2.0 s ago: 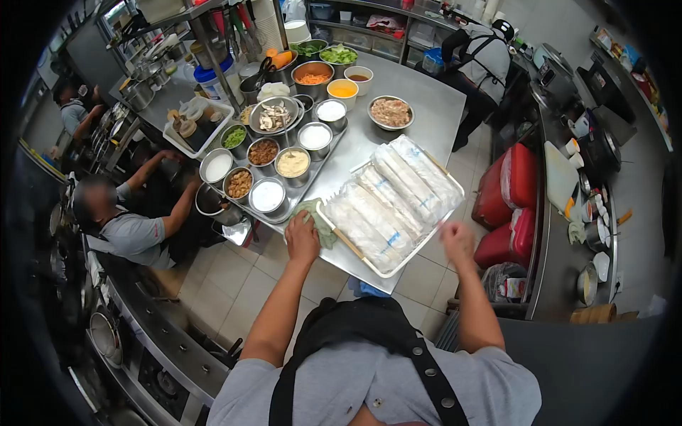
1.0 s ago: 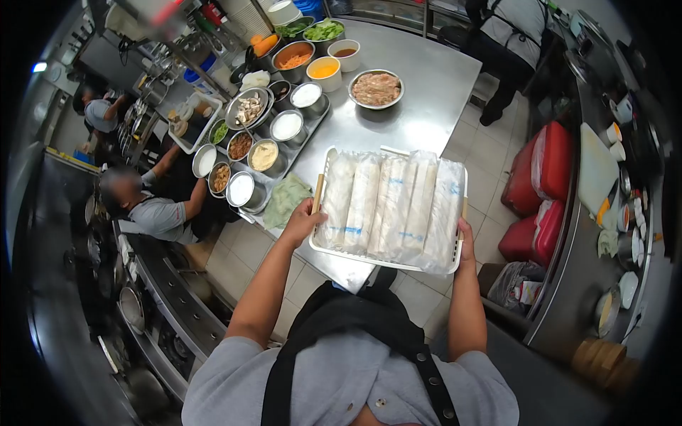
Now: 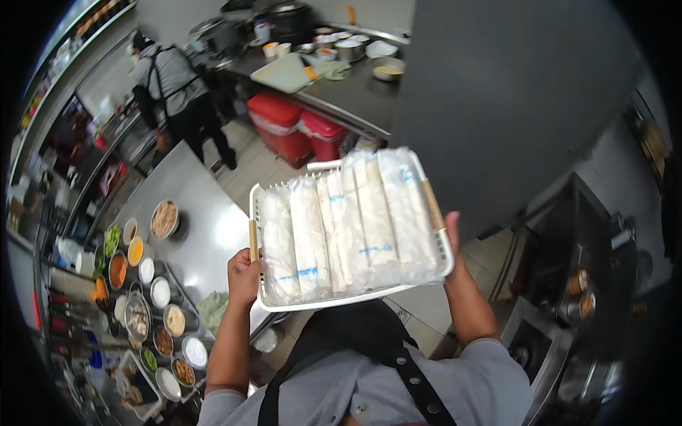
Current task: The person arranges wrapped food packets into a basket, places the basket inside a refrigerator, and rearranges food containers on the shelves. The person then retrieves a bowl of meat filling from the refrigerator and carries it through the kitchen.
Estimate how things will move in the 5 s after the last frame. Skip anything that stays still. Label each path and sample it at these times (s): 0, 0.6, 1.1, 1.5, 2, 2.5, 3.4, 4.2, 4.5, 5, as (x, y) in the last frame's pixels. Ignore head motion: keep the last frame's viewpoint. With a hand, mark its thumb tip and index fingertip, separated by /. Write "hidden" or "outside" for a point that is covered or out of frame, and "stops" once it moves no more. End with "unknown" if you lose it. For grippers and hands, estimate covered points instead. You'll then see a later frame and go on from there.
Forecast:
white basket of wrapped food packets: (347, 230) (508, 298) (511, 317) (511, 310) (517, 300) (509, 270) (530, 266) (536, 291) (532, 266) (525, 237)
gray refrigerator door: (511, 106) (511, 106) (511, 106) (464, 45) (393, 22) (405, 106) (270, 295) stops
left hand: (261, 263)/(264, 257) (454, 276)/(458, 270) (532, 72)/(522, 62) (529, 66)/(519, 65) (404, 103)/(400, 94) (342, 399)/(328, 396) (497, 303)/(492, 272) (504, 290)/(506, 267) (501, 259)/(502, 239) (505, 223)/(499, 207)
right hand: (452, 209)/(408, 208) (522, 327)/(511, 304) (516, 354)/(512, 331) (517, 339)/(514, 316) (525, 322)/(523, 301) (526, 307)/(527, 287) (535, 285)/(536, 266) (545, 371)/(555, 354) (558, 339)/(566, 321) (559, 312)/(567, 291)

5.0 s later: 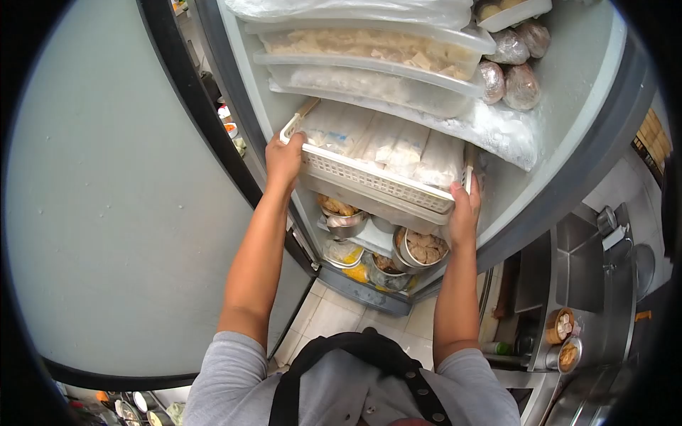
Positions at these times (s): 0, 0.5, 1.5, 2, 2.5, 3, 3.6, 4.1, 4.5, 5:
white basket of wrapped food packets: (378, 152) (363, 139) stops
bamboo steamer of dumplings: (561, 325) (561, 325) (561, 325) (567, 314) (571, 296) (398, 231) (294, 124) (329, 103) (338, 102) (338, 102)
left hand: (301, 133)/(300, 130) (287, 167)/(275, 154) (316, 266)/(314, 261) (308, 288)/(307, 286) (274, 285)/(271, 281) (264, 275)/(262, 272) (258, 280)/(256, 275) (259, 281)/(258, 276) (268, 274)/(267, 270) (337, 228)/(339, 228)
right hand: (457, 183)/(459, 163) (421, 244)/(443, 227) (549, 332)/(552, 333) (556, 319)/(562, 320) (562, 315)/(572, 310) (422, 285)/(440, 256) (300, 140)/(309, 124) (334, 109)/(345, 112) (285, 199)/(289, 175) (438, 351)/(443, 347)

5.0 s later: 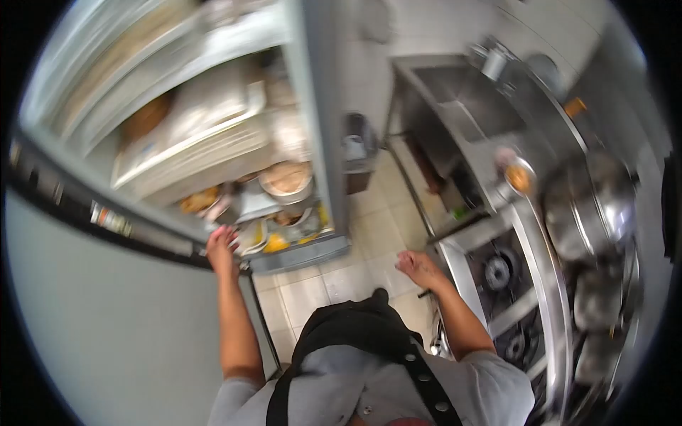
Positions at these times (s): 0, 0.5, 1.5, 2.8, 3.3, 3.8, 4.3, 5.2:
shallow metal bowl of orange food: (518, 177) (518, 177) (387, 173) (173, 114) (194, 79) stops
small steel pot of pale food: (512, 187) (512, 187) (512, 187) (512, 187) (512, 187) (512, 187) (510, 181) (432, 207)
left hand: (224, 229)/(226, 227) (264, 258)/(262, 257) (238, 284)/(238, 281) (234, 311)/(234, 308) (250, 306)/(251, 303) (286, 295)/(287, 293) (301, 276)/(302, 275) (203, 202)/(205, 203)
right hand: (399, 265)/(400, 258) (527, 195)/(520, 203) (433, 177)/(419, 172) (183, 111)/(186, 114) (202, 126)/(205, 121) (444, 206)/(447, 201) (507, 189)/(509, 193) (444, 226)/(446, 224)

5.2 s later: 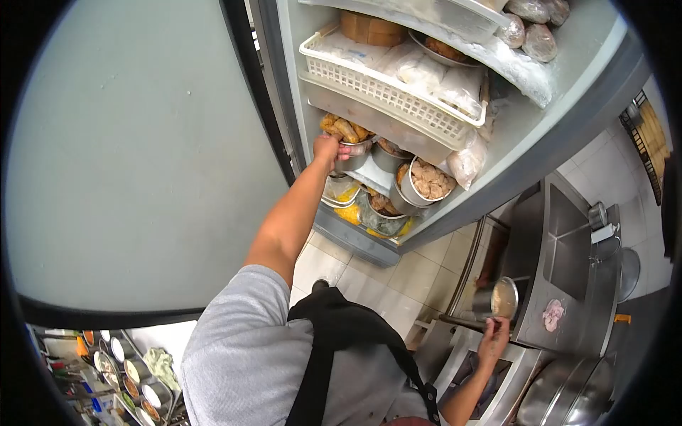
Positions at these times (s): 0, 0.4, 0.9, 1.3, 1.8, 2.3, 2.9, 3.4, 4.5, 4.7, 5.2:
small steel pot of pale food: (497, 300) (446, 274) (430, 257) (397, 206) (336, 131) (341, 129) stops
bowl of yellow rolls: (345, 129) (345, 130) (336, 137) (319, 173) (304, 238) (298, 242) (354, 53) (358, 42) (368, 40) stops
left hand: (340, 136)/(340, 138) (338, 135)/(333, 134) (323, 143)/(318, 140) (303, 183)/(300, 181) (291, 250)/(290, 241) (280, 250)/(281, 242) (319, 60)/(322, 62) (326, 33)/(304, 13) (342, 9)/(330, 13) (361, 18)/(343, 24) (331, 28)/(326, 20)
right hand: (492, 321)/(494, 321) (444, 300)/(450, 299) (431, 283)/(438, 281) (401, 235)/(408, 231) (344, 141)/(349, 137) (331, 207)/(346, 196) (403, 50)/(414, 55) (384, 37)/(411, 31) (388, 36)/(405, 34) (388, 38)/(404, 35) (361, 82)/(380, 49)

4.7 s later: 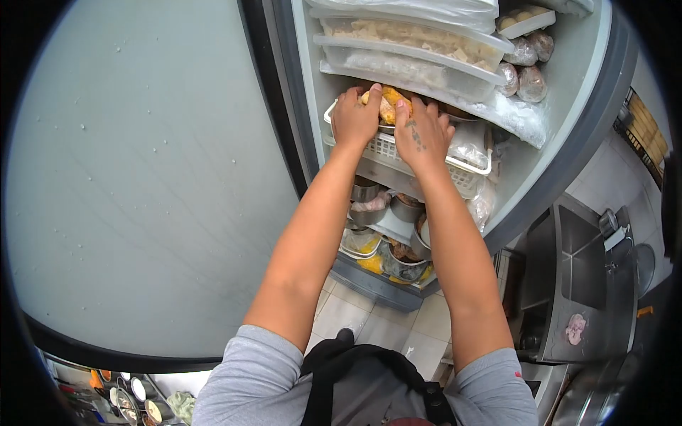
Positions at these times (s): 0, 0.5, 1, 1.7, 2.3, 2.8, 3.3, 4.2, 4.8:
gray refrigerator door: (144, 186) (144, 186) (144, 186) (143, 228) (426, 161) (389, 175) (373, 182) stops
left hand: (377, 87)/(360, 91) (351, 98)/(344, 89) (264, 293)/(260, 281) (105, 387)/(111, 373) (354, 415)/(347, 381) (276, 382)/(269, 374) (165, 353)/(168, 350) (136, 335)/(137, 333) (139, 330)/(140, 331)
right hand: (403, 106)/(415, 100) (384, 151)/(399, 120) (380, 318)/(381, 307) (398, 349)/(398, 336) (455, 416)/(490, 380) (541, 249)/(551, 229) (460, 259)/(479, 245) (337, 294)/(337, 282) (288, 254)/(286, 246)

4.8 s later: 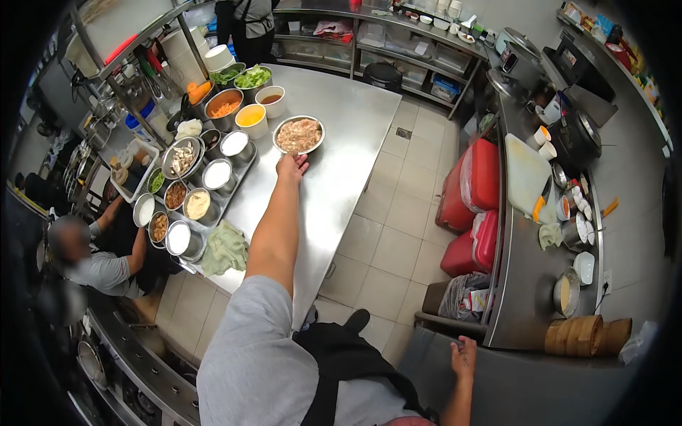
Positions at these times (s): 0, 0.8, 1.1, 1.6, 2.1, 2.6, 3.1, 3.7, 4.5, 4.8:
gray refrigerator door: (527, 389) (527, 389) outside outside outside (522, 381) (522, 381) (522, 381) (477, 387) outside
metal bowl of meat filling: (298, 135) (292, 204) (327, 244) (372, 416) outside outside outside outside outside outside
left hand: (295, 153)/(295, 152) (273, 211)/(273, 205) (295, 243)/(305, 225) (345, 390)/(352, 389) outside outside outside (337, 416)/(344, 416) (287, 412)/(352, 425) unknown
right hand: (453, 346)/(460, 340) outside unknown

